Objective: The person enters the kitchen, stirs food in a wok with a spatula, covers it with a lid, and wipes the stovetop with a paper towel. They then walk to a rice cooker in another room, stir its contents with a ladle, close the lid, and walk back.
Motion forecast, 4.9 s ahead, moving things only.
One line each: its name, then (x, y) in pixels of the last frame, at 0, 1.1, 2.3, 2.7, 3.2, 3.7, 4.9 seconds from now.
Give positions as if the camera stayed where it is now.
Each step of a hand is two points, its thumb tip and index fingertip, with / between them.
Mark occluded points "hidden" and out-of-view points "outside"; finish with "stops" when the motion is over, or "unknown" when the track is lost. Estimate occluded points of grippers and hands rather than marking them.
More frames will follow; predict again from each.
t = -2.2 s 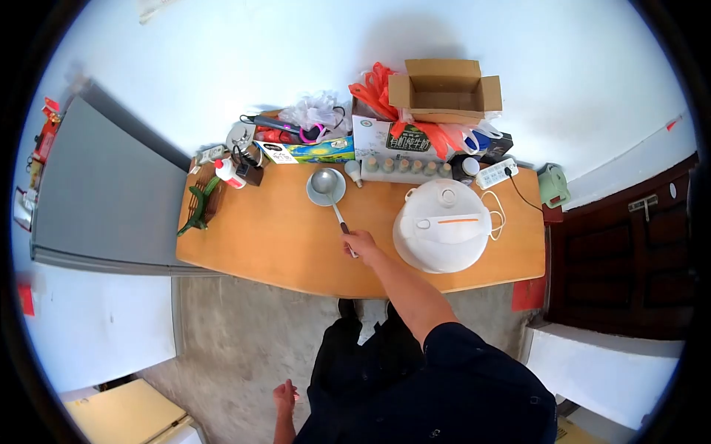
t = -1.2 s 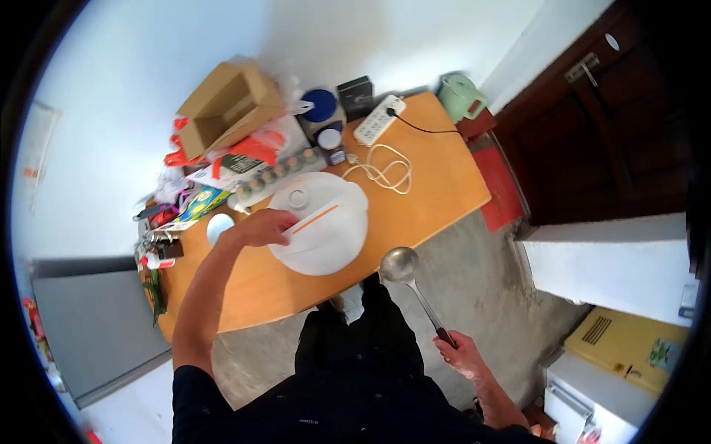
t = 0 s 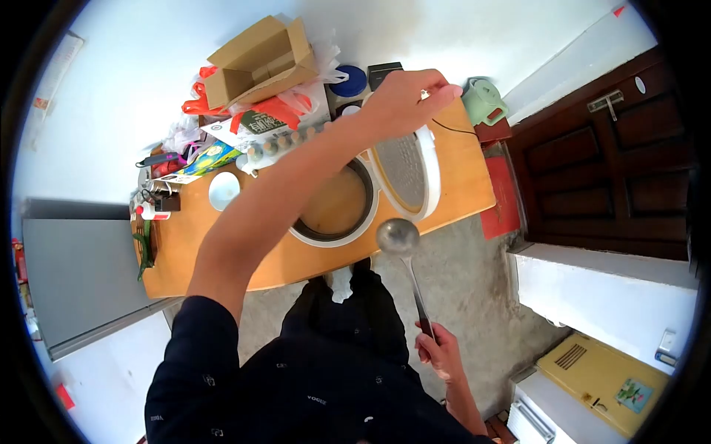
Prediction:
metal ladle with dark handle: (411, 275) (331, 234) (325, 223) (330, 201) (330, 219) (319, 229) (316, 219)
left hand: (455, 98)/(446, 95) (235, 318)/(241, 320) (239, 323)/(244, 326) (242, 326)/(247, 329) (245, 331)/(250, 334) stops
right hand: (422, 334)/(417, 326) (358, 257)/(352, 241) (347, 237)/(359, 240) (342, 229)/(347, 216) (349, 244)/(351, 231) (353, 252)/(343, 239) (334, 235)/(334, 239)

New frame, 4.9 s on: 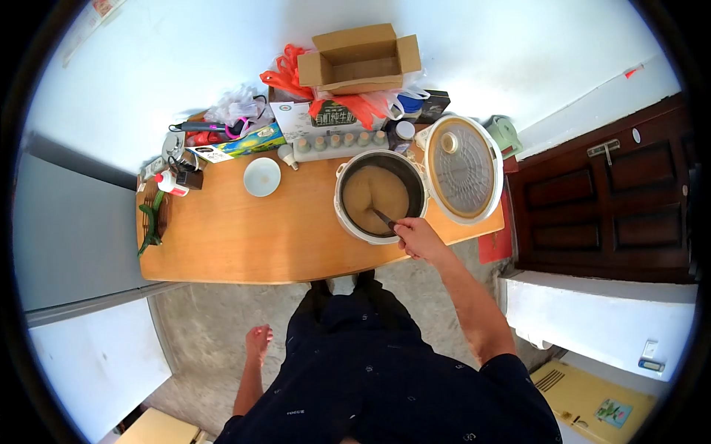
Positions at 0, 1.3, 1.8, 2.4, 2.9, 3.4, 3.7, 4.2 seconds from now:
metal ladle with dark handle: (380, 214) (431, 215) (438, 213) (417, 216) (405, 229) (406, 229) (401, 230) (366, 225)
left hand: (267, 325)/(269, 330) (263, 325)/(264, 329) (266, 327)/(266, 331) (268, 322)/(269, 326) (268, 321)/(269, 325) (258, 287)/(260, 290) (247, 241)/(249, 245) (255, 194)/(258, 197)
right hand: (397, 230)/(393, 235) (432, 272)/(433, 268) (433, 280)/(431, 287) (423, 277)/(421, 282) (411, 273)/(409, 282) (411, 275)/(409, 285) (405, 274)/(403, 284) (376, 259)/(357, 278)

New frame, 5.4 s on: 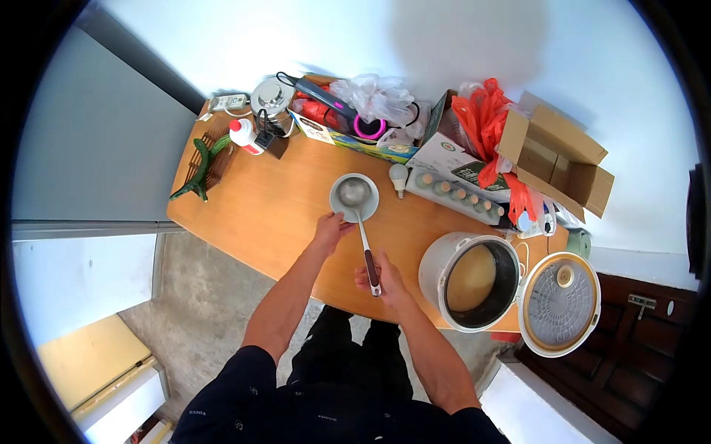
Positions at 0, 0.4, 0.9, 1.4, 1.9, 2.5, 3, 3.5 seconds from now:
white rice cooker lid: (559, 304) (559, 304) (560, 304) (542, 302) (489, 291) (479, 284) stops
left hand: (341, 211)/(348, 212) (327, 224)/(332, 226) (285, 320)/(288, 329) (294, 340)/(297, 349) (302, 354)/(306, 360) (268, 183)/(257, 177) (272, 144)/(254, 131) (267, 139)/(261, 134)
right hand: (382, 250)/(362, 262) (413, 307)/(403, 309) (576, 335)/(571, 319) (559, 298)/(550, 295) (484, 299)/(494, 294) (478, 295)/(488, 288) stops

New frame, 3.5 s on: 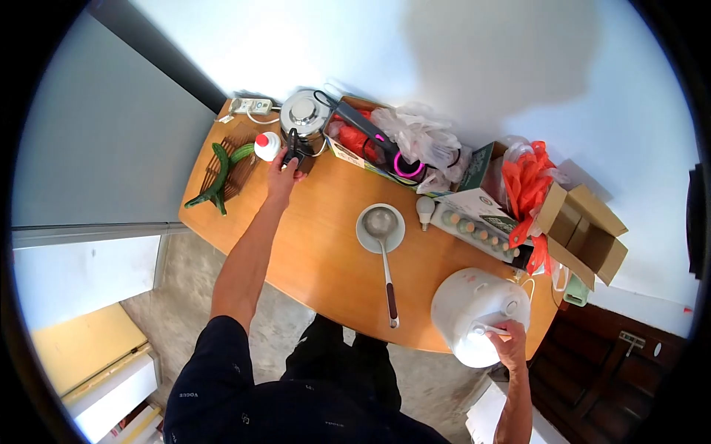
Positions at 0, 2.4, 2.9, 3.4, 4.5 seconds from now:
white rice cooker lid: (490, 323) hidden (509, 300) (509, 300) (492, 320)
white paper towel: hidden hidden (50, 248) (165, 367) (348, 368)
right hand: (488, 336)/(498, 330) (205, 296)/(208, 292) (233, 357)/(240, 353) (169, 381)/(174, 370) (469, 370)/(487, 362)

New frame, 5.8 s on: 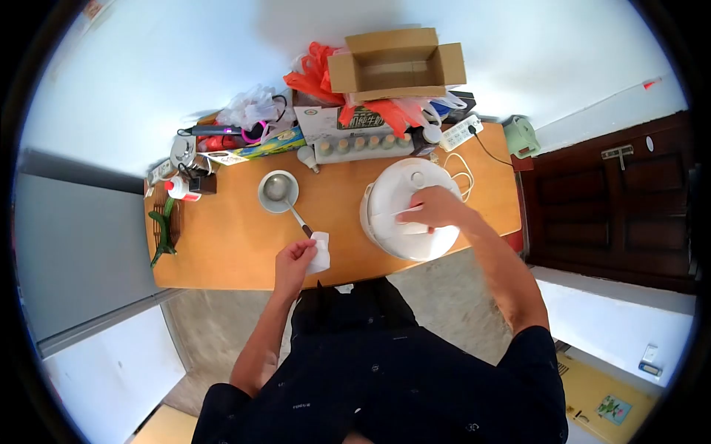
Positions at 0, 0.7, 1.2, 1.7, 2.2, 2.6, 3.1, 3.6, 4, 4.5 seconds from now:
white rice cooker lid: (416, 209) (497, 184) (515, 185) stops
white paper towel: (319, 252) (384, 182) (381, 184) (381, 184) (370, 221) (370, 204) (382, 178) (367, 216) (369, 186) (360, 209)
left hand: (314, 248)/(314, 242) (383, 174)/(385, 168) (383, 175)/(384, 170) (382, 175)/(383, 173) (368, 209)/(367, 209) (368, 192)/(368, 190) (384, 168)/(383, 164) (365, 207)/(363, 203) (368, 177)/(365, 174) (359, 198)/(355, 195)
right hand: (404, 216)/(420, 221) (532, 161)/(511, 167) (519, 229)/(529, 220) (419, 172)/(417, 168) stops

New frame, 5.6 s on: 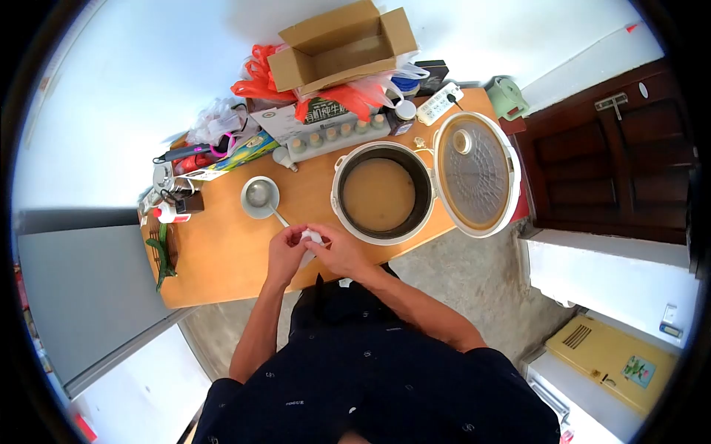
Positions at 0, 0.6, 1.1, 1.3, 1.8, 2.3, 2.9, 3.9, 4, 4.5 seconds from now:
white paper towel: (310, 244) (306, 255) (333, 151) (347, 151) (340, 159) (356, 150) hidden hidden hidden hidden
left hand: (307, 237)/(307, 227) (301, 241)/(307, 240) (321, 193)/(323, 191) (332, 179)/(332, 178) (336, 174)/(333, 174) (337, 175)/(331, 174) (336, 174)/(339, 170) stops
right hand: (309, 243)/(311, 228) (311, 248)/(310, 243) (338, 154)/(338, 149) (353, 151)/(351, 149) (350, 160)/(346, 159) (368, 152)/(360, 150) (418, 158)/(418, 158) (428, 194)/(430, 195) (428, 193)/(430, 195) (430, 186)/(431, 184)

